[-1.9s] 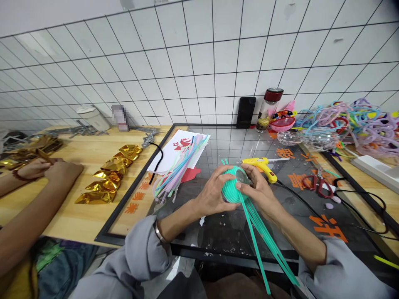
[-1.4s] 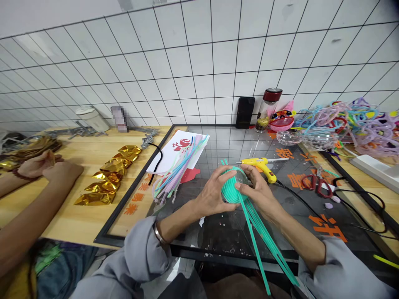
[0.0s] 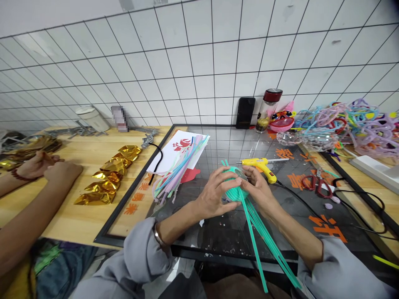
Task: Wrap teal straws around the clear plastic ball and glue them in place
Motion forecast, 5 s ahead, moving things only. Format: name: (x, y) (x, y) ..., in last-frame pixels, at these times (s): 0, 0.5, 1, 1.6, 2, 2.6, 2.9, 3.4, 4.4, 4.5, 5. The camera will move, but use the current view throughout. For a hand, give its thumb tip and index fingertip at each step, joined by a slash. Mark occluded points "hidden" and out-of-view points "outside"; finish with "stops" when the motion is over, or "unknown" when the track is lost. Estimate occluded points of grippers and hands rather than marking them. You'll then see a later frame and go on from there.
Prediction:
clear plastic ball wrapped with teal straws: (234, 184) (233, 183) (233, 182) (233, 182) (233, 182) (232, 180) (232, 180) (231, 178) (230, 179) stops
left hand: (240, 204)/(242, 183) (240, 201)/(237, 175) (238, 199)/(240, 175) (239, 198)/(241, 174) (238, 198)/(240, 175) (236, 197)/(231, 169) (234, 197)/(229, 167) (231, 195)/(226, 161) (231, 198)/(230, 164) (232, 204)/(229, 164) (231, 199)/(226, 164)
right hand: (237, 177)/(241, 167) (239, 175)/(241, 167) (238, 175)/(235, 173) (240, 175)/(238, 178) (240, 176)/(239, 181) (257, 168)/(256, 180) (258, 163)/(260, 174) (248, 180)/(244, 163) (242, 188)/(238, 164) (241, 188)/(238, 164) (242, 175)/(239, 168)

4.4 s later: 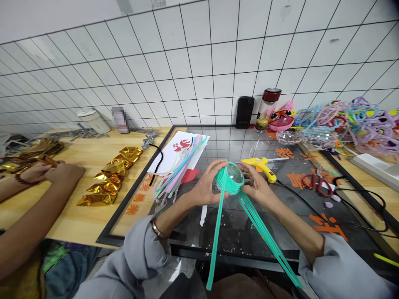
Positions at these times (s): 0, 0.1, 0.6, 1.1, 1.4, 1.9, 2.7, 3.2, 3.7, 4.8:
left hand: (231, 198)/(230, 164) (232, 204)/(229, 164) (231, 199)/(226, 164) (227, 201)/(226, 167) (228, 203)/(226, 168) (228, 204)/(227, 168) (229, 202)/(227, 167) (229, 202)/(228, 168) (229, 203)/(228, 168) (225, 208)/(230, 170)
right hand: (242, 188)/(238, 164) (241, 188)/(238, 164) (242, 175)/(239, 168) (245, 177)/(242, 179) (240, 182)/(236, 180) (243, 182)/(238, 188) (240, 181)/(237, 183) (245, 177)/(242, 179) (241, 181)/(236, 183) (263, 161)/(265, 159)

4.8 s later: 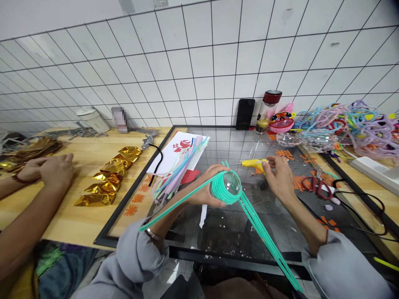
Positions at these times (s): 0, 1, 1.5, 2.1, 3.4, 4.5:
right hand: (263, 162)/(265, 160) (258, 166)/(267, 162) (255, 169)/(264, 167) (255, 170)/(262, 169) (257, 171)/(262, 172) (258, 170)/(263, 173)

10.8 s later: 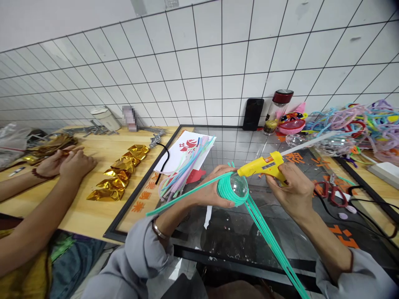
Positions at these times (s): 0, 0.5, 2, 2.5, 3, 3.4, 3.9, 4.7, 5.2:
left hand: (234, 210)/(237, 172) (234, 210)/(237, 171) (232, 194)/(236, 171) (232, 193)/(238, 180) (231, 200)/(236, 173) (232, 205)/(238, 172) stops
right hand: (269, 173)/(273, 178) (270, 172)/(277, 181) (221, 201)/(211, 186) (223, 202)/(206, 192) (226, 201)/(218, 201) (244, 200)/(234, 199) (246, 199)/(236, 199) stops

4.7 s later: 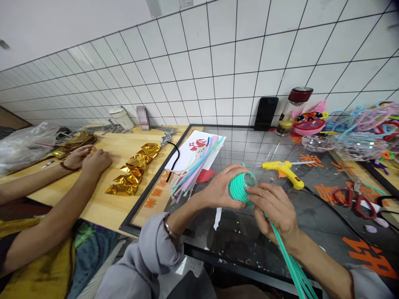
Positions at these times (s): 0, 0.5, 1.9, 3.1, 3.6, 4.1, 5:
left hand: (244, 209)/(252, 174) (245, 209)/(250, 172) (243, 208)/(245, 173) (243, 208)/(247, 173) (243, 209)/(245, 178) stops

